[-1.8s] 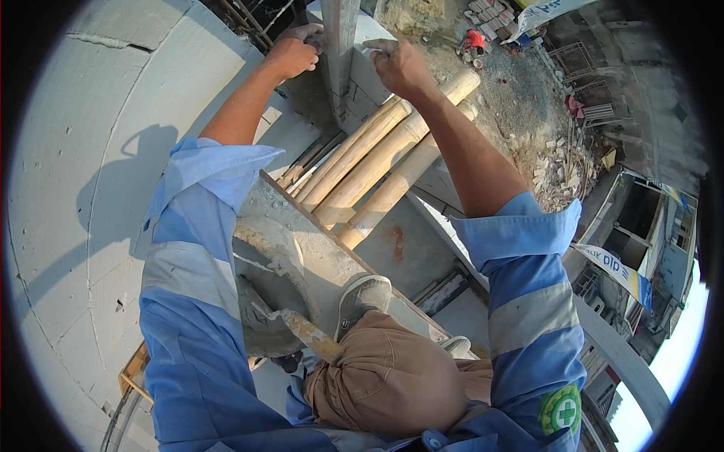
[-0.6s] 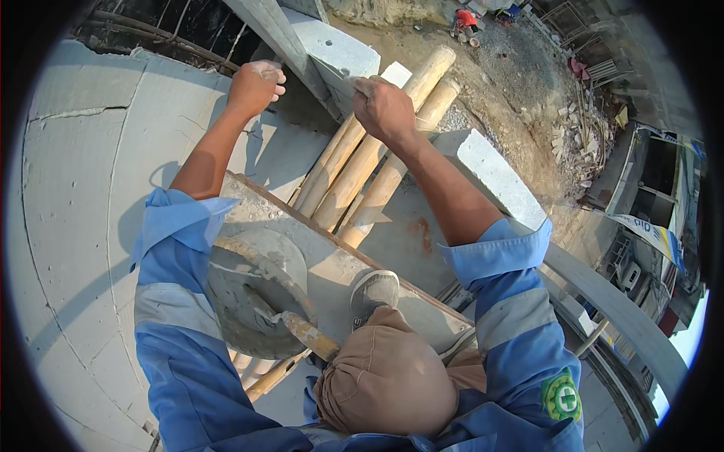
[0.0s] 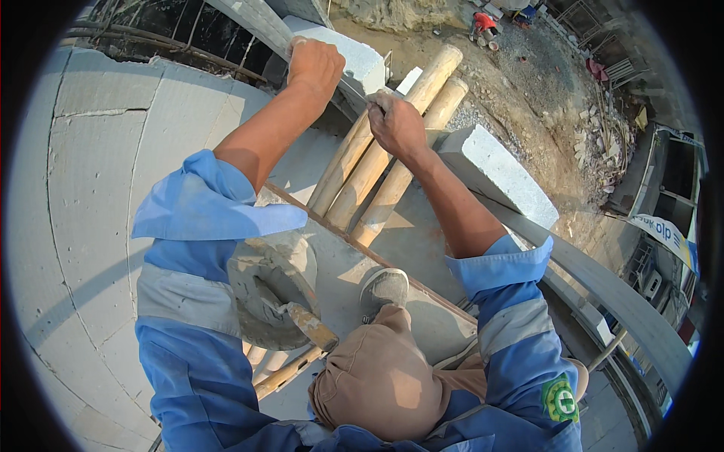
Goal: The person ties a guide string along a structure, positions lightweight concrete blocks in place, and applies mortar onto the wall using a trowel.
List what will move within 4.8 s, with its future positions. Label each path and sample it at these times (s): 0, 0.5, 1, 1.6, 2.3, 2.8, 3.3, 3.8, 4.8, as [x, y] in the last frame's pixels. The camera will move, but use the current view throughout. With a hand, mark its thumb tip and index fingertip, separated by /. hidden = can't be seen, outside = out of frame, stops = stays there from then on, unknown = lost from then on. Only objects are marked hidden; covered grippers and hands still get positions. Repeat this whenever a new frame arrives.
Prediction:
thin guide string: [360, 90] [359, 74] [366, 80] [369, 81] [374, 82] [369, 88] [370, 89] [369, 91] [378, 85]
left hand: [320, 68]/[320, 71] [332, 36]/[327, 37] [319, 39]/[314, 42] [314, 44]/[312, 46] [295, 72]/[300, 57] [323, 83]/[321, 64] [302, 74]/[287, 58] [309, 72]/[318, 76] [307, 57]/[302, 58]
right hand: [375, 106]/[370, 102] [381, 104]/[378, 103] [391, 107]/[387, 102] [400, 106]/[398, 102] [410, 107]/[407, 105] [410, 108]/[406, 106] [413, 103]/[412, 99] [414, 110]/[413, 107] [418, 112]/[417, 110]

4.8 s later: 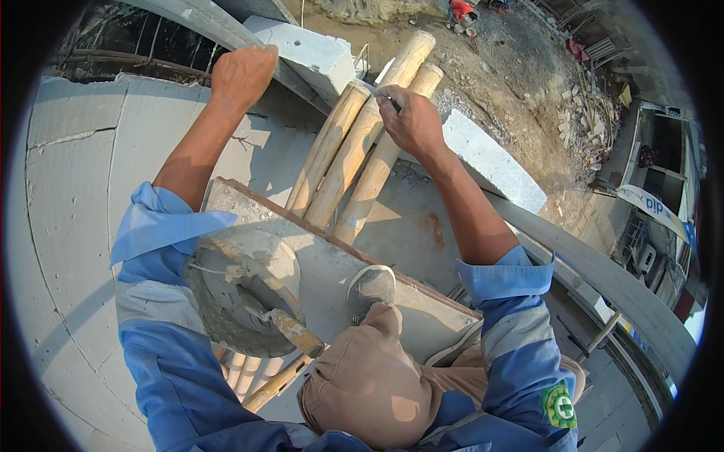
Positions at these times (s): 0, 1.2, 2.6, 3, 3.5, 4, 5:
thin guide string: [337, 79] [329, 69] [468, 64] [499, 86] [504, 131] [519, 206] [561, 271]
left hand: [263, 60]/[258, 62] [257, 40]/[252, 42] [541, 100]/[530, 92] [560, 112]/[550, 112] [508, 115]/[496, 113] [441, 177]/[421, 168] [532, 314]/[527, 294]
right hand: [381, 102]/[381, 100] [385, 101]/[382, 97] [493, 269]/[495, 265] [561, 155]/[559, 137] [578, 186]/[580, 179] [571, 248]/[569, 253] [585, 302]/[584, 303]

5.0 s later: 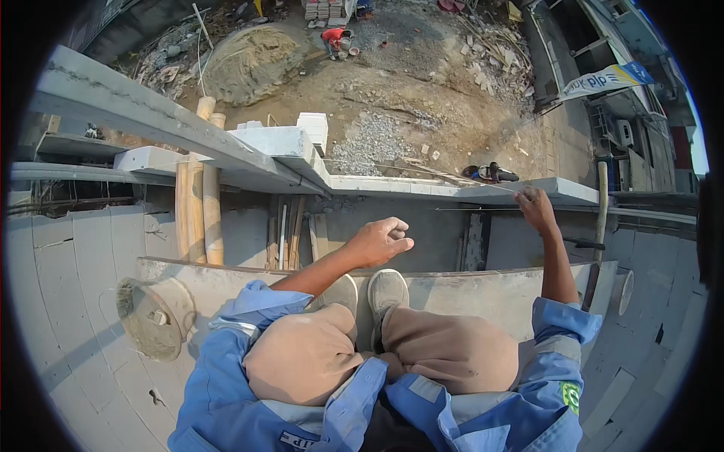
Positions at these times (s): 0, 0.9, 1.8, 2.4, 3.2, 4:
thin guide string: [458, 183] [521, 204] [588, 192] [621, 190] [632, 202] [617, 203]
claw hammer: [571, 311] [571, 311] [562, 303] [587, 329] [566, 336] hidden
left hand: [410, 245]/[403, 228] [482, 201]/[475, 196] [585, 182]/[576, 184] [633, 192]/[628, 193] [636, 207]/[632, 208] [622, 198]/[618, 199]
right hand: [516, 193]/[521, 196] [545, 213]/[544, 215] [538, 308]/[542, 312] [572, 338]/[573, 340] [557, 343]/[558, 349] [578, 345]/[573, 347]

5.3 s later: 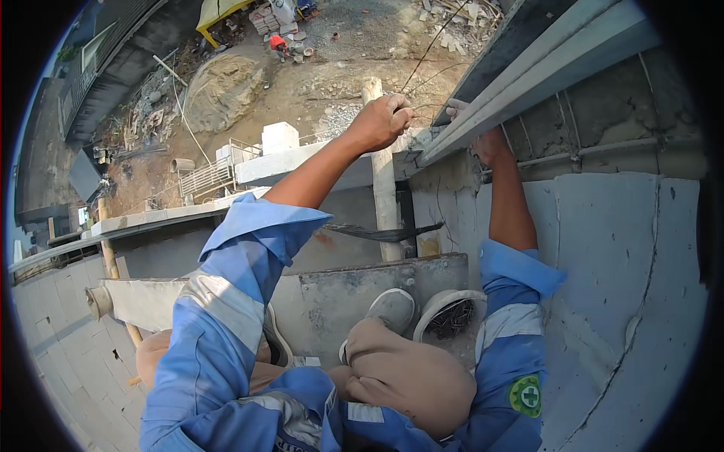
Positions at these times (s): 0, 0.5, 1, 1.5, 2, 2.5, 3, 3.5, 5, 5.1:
thin guide string: [424, 106] [424, 126] [442, 146] [445, 132] [448, 128] [446, 131] [446, 133] [453, 148] [443, 141] [443, 141]
left hand: [411, 112]/[405, 116] [409, 128]/[404, 128] [418, 173]/[418, 160] [427, 131]/[432, 127] [426, 125]/[435, 125] [429, 135]/[431, 127] [437, 134]/[427, 127] [439, 174]/[435, 156] [414, 142]/[413, 135] [414, 142]/[414, 135]
right hand: [467, 111]/[455, 106] [480, 128]/[478, 132] [478, 136]/[479, 140] [479, 133]/[480, 141] [477, 136]/[477, 139] [481, 134]/[482, 139] [479, 134]/[478, 136] [476, 140]/[478, 138] stops

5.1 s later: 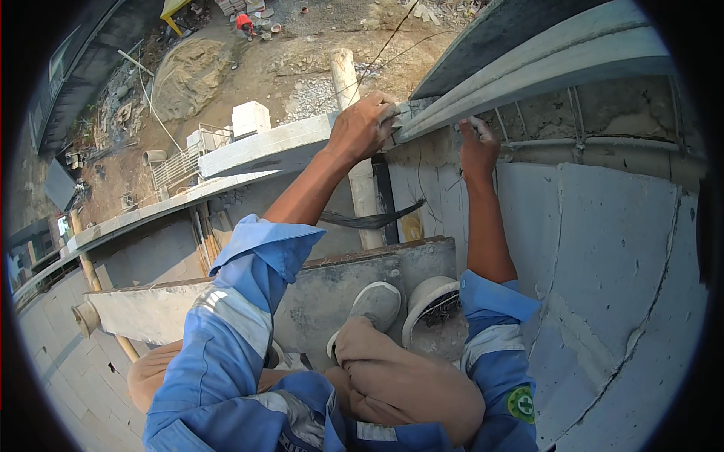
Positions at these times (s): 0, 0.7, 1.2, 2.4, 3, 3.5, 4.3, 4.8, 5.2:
thin guide string: [424, 119] [425, 118] [425, 116] [428, 119] [435, 125] [442, 125] [419, 136] [435, 125] [439, 121]
left hand: [391, 120]/[391, 113] [395, 119]/[393, 110] [398, 120]/[395, 114] [401, 121]/[392, 112] [420, 141]/[413, 118] [431, 129]/[430, 98] [431, 134]/[435, 102] [434, 137]/[434, 107] [440, 119]/[436, 108]
right hand: [462, 119]/[460, 120] [462, 119]/[461, 119] [465, 115]/[462, 114] [462, 117]/[462, 116] [469, 127]/[465, 129] [464, 138]/[463, 130] [434, 145]/[440, 133] [443, 137]/[447, 130] [449, 134]/[451, 131]

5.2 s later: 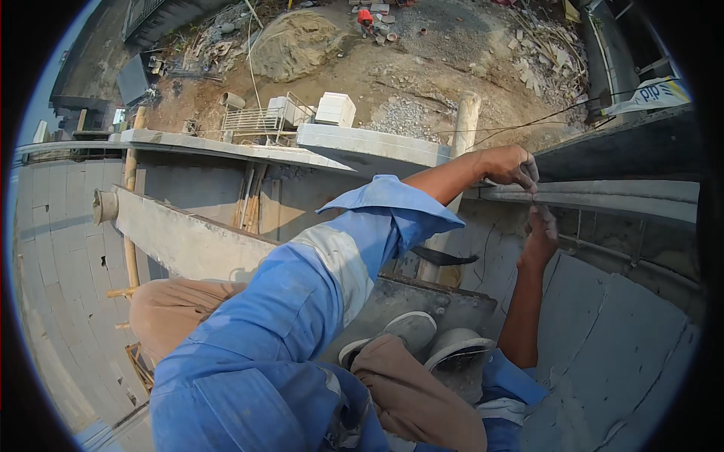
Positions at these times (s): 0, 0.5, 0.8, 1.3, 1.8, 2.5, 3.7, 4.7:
left hand: [536, 197]/[535, 185] [534, 179]/[530, 171] [538, 177]/[538, 169] [536, 177]/[542, 172] [536, 175]/[539, 170] [527, 204]/[534, 181] [525, 200]/[530, 187] [526, 194]/[534, 189]
right hand: [535, 211]/[537, 209] [546, 208]/[546, 203] [549, 200]/[545, 194] [553, 175]/[551, 171] [558, 181]/[559, 179] [536, 209]/[537, 201] stops

